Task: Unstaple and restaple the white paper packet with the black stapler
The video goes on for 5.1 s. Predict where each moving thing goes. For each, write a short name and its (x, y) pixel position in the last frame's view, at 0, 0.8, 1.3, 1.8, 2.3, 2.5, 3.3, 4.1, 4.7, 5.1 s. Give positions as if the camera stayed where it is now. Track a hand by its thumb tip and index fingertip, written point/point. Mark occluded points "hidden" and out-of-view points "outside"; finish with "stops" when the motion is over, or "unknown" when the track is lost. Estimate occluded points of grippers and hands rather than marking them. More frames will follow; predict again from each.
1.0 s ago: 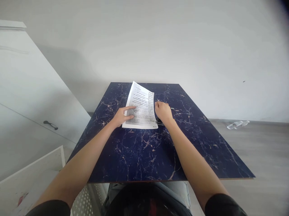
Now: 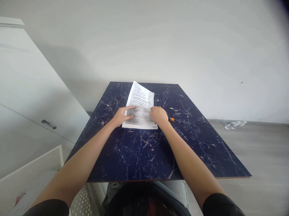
white printed paper packet: (140, 109) (140, 109) (139, 109) (140, 109) (138, 109) (138, 111) (133, 122) (114, 137) stops
black stapler with orange button: (168, 121) (167, 122) (167, 121) (164, 121) (164, 121) (164, 121) (164, 121) (164, 121) (163, 121) (153, 113)
left hand: (136, 117)/(136, 108) (135, 116)/(136, 108) (135, 117)/(136, 108) (135, 117)/(136, 108) (134, 116)/(135, 109) (130, 114)/(132, 108) (120, 111)/(122, 106) (127, 100)/(129, 99) (144, 119)/(146, 115) (148, 120)/(147, 111)
right hand: (152, 110)/(152, 112) (153, 112)/(152, 112) (152, 112)/(150, 113) (163, 102)/(159, 108) (136, 127)/(136, 125) (134, 128)/(135, 128) (130, 132)/(128, 123) (119, 144)/(117, 136) (168, 126)/(167, 122) (156, 116)/(156, 111)

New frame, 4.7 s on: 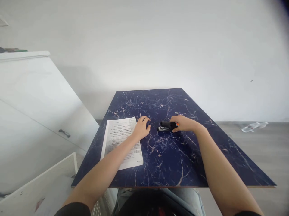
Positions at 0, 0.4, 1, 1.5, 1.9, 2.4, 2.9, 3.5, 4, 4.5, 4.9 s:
black stapler with orange button: (168, 126) (157, 119) (154, 120) (159, 117) (159, 117) (158, 113) (158, 113) (152, 121) (158, 115) (154, 122) (155, 125)
small silver staple strip: hidden hidden hidden hidden hidden hidden hidden hidden hidden (138, 113) (145, 115)
left hand: (149, 125)/(151, 121) (152, 126)/(151, 117) (151, 122)/(149, 117) (142, 116)/(146, 116) (143, 118)/(146, 116) (141, 116)/(147, 116) (140, 116)/(147, 116) (140, 117)/(141, 115) (136, 114)/(138, 115) (137, 113)/(138, 113) (144, 116)/(145, 114)
right hand: (173, 131)/(172, 127) (160, 121)/(160, 117) (161, 115)/(160, 116) (167, 115)/(166, 115) (165, 112)/(165, 115) (165, 111)/(167, 113) (163, 113)/(166, 111) (153, 127)/(158, 120) (163, 113)/(165, 113) (157, 120)/(160, 118) (159, 130)/(160, 125)

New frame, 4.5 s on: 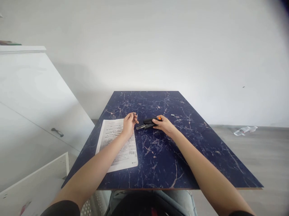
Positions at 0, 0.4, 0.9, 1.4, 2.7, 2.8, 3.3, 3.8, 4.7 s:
small silver staple strip: (135, 113) (142, 115) (148, 121) (162, 114) (173, 116) stops
left hand: (134, 113)/(136, 114) (142, 117)/(142, 115) (148, 124)/(147, 121) (139, 117)/(145, 121) (140, 122)/(139, 127) (141, 124)/(141, 126) (139, 131)/(145, 124) (145, 128)/(147, 123) (141, 124)/(144, 123)
right hand: (153, 121)/(157, 119) (156, 131)/(157, 126) (153, 124)/(151, 119) (164, 116)/(164, 116) (164, 128)/(159, 121) (163, 131)/(157, 123) (162, 132)/(158, 126) (162, 132)/(158, 126) (154, 132)/(153, 124)

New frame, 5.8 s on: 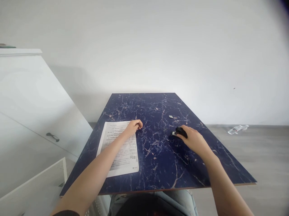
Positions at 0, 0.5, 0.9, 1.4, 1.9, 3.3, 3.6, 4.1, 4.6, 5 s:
black stapler with orange button: (181, 133) (183, 138) (188, 142) stops
left hand: (137, 128)/(141, 127) (137, 128)/(141, 128) (137, 127)/(140, 128) (138, 128)/(140, 131) (137, 127)/(139, 130) (134, 124)/(135, 127) (137, 126)/(137, 130) (140, 130)/(140, 134) (137, 131)/(134, 131) (138, 134)/(135, 133)
right hand: (178, 134)/(180, 133) (179, 138)/(182, 134) (145, 125)/(149, 131) (153, 119)/(152, 118) (152, 117)/(154, 113) (126, 118)/(124, 118) (140, 123)/(138, 122) (145, 130)/(144, 132) (150, 143)/(157, 142) (170, 128)/(176, 133)

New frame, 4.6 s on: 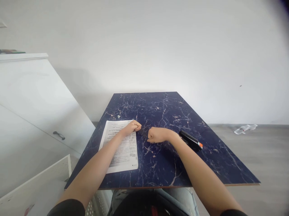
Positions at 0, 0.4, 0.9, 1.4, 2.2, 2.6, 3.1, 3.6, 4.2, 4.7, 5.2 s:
white printed paper packet: (119, 145) (119, 145) (119, 145) (113, 151) (113, 153) stops
black stapler with orange button: (190, 141) (188, 139) (185, 138) (158, 128) (151, 125) stops
left hand: (137, 130)/(134, 129) (138, 133)/(136, 132) (138, 132)/(137, 132) (134, 137)/(132, 137) (128, 120)/(128, 120) (117, 116)/(119, 117) (115, 116)/(118, 115) (142, 127)/(143, 124) (137, 127)/(139, 124) (121, 117)/(118, 113) (120, 115)/(120, 112)
right hand: (150, 141)/(157, 141) (170, 126)/(176, 132) (186, 140)/(188, 140) (160, 130)/(160, 128) (156, 119)/(155, 117) (161, 120)/(159, 123) (159, 117)/(160, 121) (150, 123)/(151, 122) (150, 127)/(149, 122) stops

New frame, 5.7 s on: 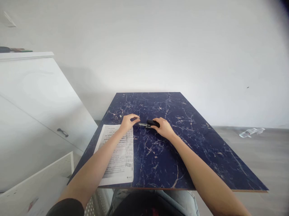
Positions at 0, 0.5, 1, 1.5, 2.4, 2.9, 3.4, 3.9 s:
left hand: (141, 119)/(140, 118) (145, 124)/(145, 124) (145, 124)/(144, 124) (142, 122)/(141, 122) (140, 127)/(147, 124) (143, 127)/(146, 124) stops

